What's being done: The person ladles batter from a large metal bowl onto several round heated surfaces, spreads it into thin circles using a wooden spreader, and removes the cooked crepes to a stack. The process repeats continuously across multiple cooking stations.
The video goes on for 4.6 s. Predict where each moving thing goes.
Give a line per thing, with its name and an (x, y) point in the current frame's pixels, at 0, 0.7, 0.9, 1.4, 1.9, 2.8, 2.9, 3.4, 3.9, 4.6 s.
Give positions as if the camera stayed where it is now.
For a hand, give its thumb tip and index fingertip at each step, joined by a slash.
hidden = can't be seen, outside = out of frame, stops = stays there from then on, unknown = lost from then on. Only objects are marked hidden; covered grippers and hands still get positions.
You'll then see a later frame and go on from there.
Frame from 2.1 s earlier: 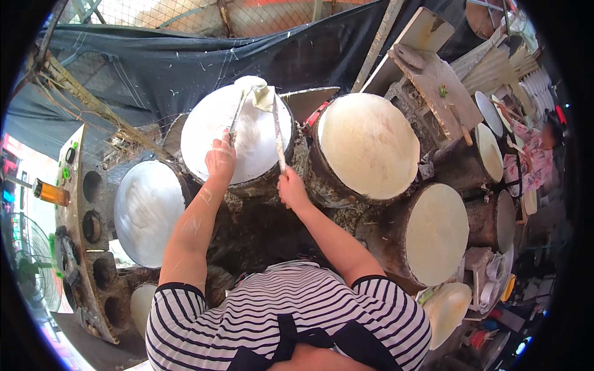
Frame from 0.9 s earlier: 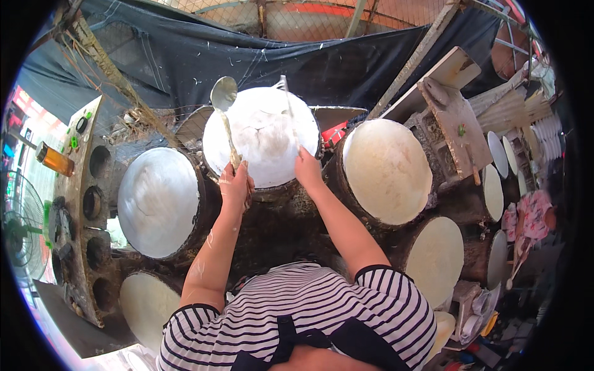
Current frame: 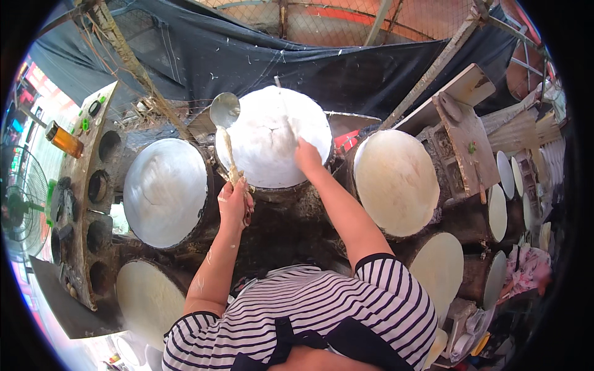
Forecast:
metal ladle: (227, 142) (216, 152) (219, 151) (203, 165) (194, 167) (196, 197) (197, 199) (191, 208) (202, 204) (238, 199)
long flat spreader with wooden handle: (289, 119) (262, 130) (270, 137) (269, 133) (264, 134) (290, 154) (277, 149) (256, 200) (270, 196) (265, 200)
left hand: (242, 178)/(246, 182) (236, 186)/(242, 188) (238, 187)/(243, 185) (226, 202)/(232, 199) (216, 203)/(227, 210) (217, 232)/(221, 225) (216, 234)/(221, 228) (205, 243)/(212, 247) (214, 238)/(220, 233) (245, 232)/(251, 230)
right hand: (298, 148)/(299, 139) (289, 156)/(285, 148) (295, 162)/(290, 153) (299, 147)/(291, 142) (306, 136)/(296, 133) (332, 159)/(330, 157) (318, 179)/(320, 178) (253, 220)/(247, 230) (271, 216)/(263, 231) (278, 215)/(276, 231)

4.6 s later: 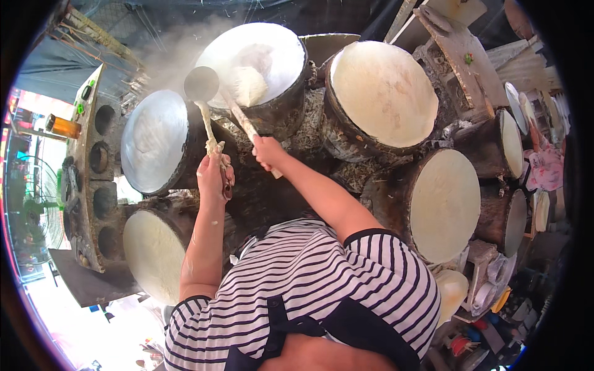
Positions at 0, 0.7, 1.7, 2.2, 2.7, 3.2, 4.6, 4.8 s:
metal ladle: (206, 118) (219, 106) (203, 103) (198, 104) (215, 86) (216, 87) (202, 97) (198, 94)
long flat spreader with wooden handle: (243, 122) (291, 92) (286, 80) (284, 35) (281, 62) (289, 61) (257, 68) (255, 66)
left hand: (215, 149)/(225, 148) (226, 138)/(236, 140) (209, 132)/(219, 132) (203, 133)/(213, 134) (215, 120)/(225, 122) (217, 121)/(223, 132) (210, 125)/(216, 135) (211, 120)/(215, 128)
right hand: (258, 136)/(259, 153) (303, 111)/(304, 129) (313, 110)/(312, 94) (306, 70)/(306, 56) (299, 100)/(303, 84) (304, 101)/(310, 84) (291, 95)/(285, 81) (285, 92)/(279, 79)

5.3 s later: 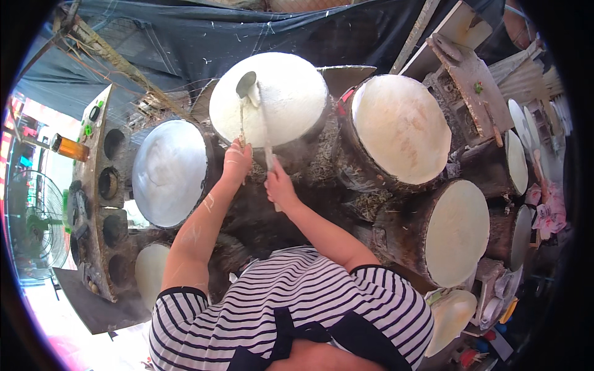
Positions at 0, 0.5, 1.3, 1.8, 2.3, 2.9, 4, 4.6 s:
metal ladle: (243, 109) (215, 115) (228, 124) (232, 148) (240, 190) (294, 273) outside outside
long flat spreader with wooden handle: (267, 144) (280, 130) (219, 135) (238, 195) (251, 235) (282, 295) outside outside
round crepe with brown spots: (401, 129) (401, 129) (401, 129) (392, 126) (394, 120) (477, 267) (447, 336) (461, 212)
left hand: (248, 146)/(245, 144) (196, 142)/(196, 146) (220, 151)/(235, 145) (222, 192)/(237, 182) (232, 233)/(247, 219) (273, 298)/(287, 288) outside outside/(269, 370)
right hand: (271, 174)/(273, 156) (308, 164)/(307, 148) (259, 177)/(264, 157) (439, 138)/(449, 139) (447, 126)/(445, 129) (517, 299)/(515, 293) (421, 336)/(432, 329) (275, 367)/(278, 366)

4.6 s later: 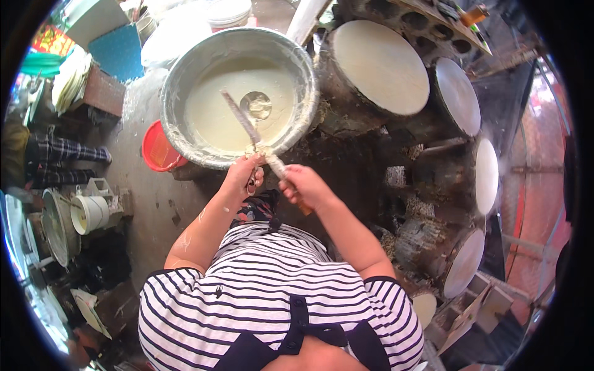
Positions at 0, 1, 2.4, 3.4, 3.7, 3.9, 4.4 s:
metal ladle: (255, 125) (267, 112) (363, 22) (487, 108) (479, 111) (478, 108) (473, 92)
long flat spreader with wooden handle: (263, 148) (298, 115) (396, 121) (472, 154) (475, 148) (469, 144) (466, 130)
left hand: (263, 156)/(271, 162) (267, 123)/(268, 125) (329, 40)/(343, 51) (480, 117)/(476, 119) (466, 118)/(465, 111) (463, 112)/(466, 104) (458, 98)/(460, 90)
right hand: (288, 173)/(283, 175) (322, 124)/(324, 124) (390, 154)/(387, 152) (464, 169)/(461, 168) (467, 159)/(465, 155) (461, 153)/(460, 148) (459, 141)/(460, 138)

